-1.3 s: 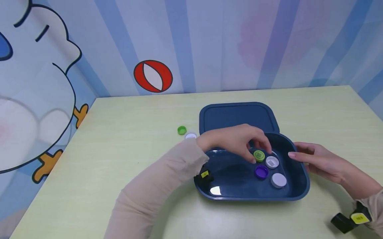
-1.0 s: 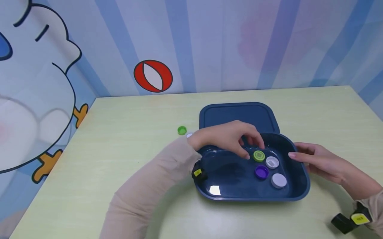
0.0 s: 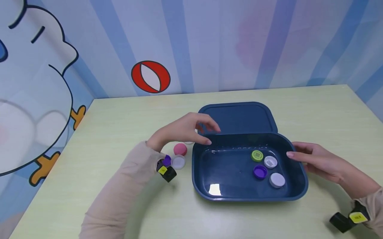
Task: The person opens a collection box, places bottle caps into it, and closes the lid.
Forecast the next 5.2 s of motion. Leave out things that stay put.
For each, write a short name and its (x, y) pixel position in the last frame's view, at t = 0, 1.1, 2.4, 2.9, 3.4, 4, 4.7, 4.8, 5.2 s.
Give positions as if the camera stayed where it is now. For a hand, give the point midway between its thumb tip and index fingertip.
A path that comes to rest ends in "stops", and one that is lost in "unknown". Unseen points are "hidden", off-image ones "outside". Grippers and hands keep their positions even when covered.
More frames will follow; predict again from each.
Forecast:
green bottle cap: hidden (180, 131) (179, 130) (177, 130) (180, 131) (183, 134) (185, 133) (186, 133) (192, 133)

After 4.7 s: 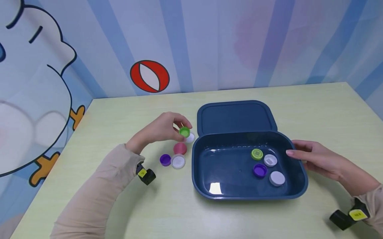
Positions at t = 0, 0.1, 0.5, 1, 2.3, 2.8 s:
green bottle cap: (184, 132) (186, 132) (192, 132) (200, 133) (220, 135) (229, 137)
left hand: (189, 133) (190, 133) (196, 134) (203, 135) (222, 137) (230, 138)

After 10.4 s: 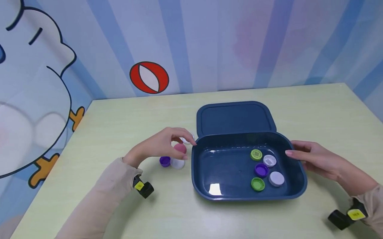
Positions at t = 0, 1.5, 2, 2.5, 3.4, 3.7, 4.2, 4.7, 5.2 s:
purple bottle cap: (165, 161) (165, 161) (164, 160) (163, 157) (170, 149) (175, 146) (189, 144) (208, 142) (222, 143)

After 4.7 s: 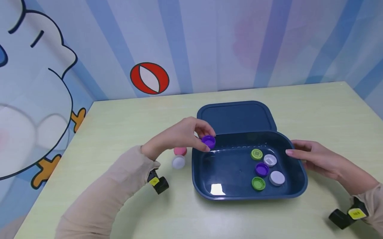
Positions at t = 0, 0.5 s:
purple bottle cap: (208, 142) (222, 143)
left hand: (210, 141) (222, 142)

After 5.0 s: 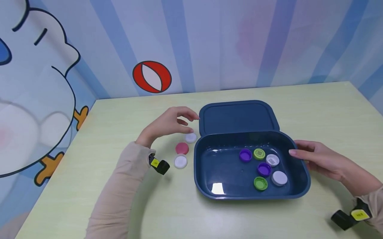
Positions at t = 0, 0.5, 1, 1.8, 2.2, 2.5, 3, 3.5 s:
white bottle cap: (191, 137) (191, 137) (191, 137) (188, 133) (189, 129) (194, 127) (205, 128) (223, 133)

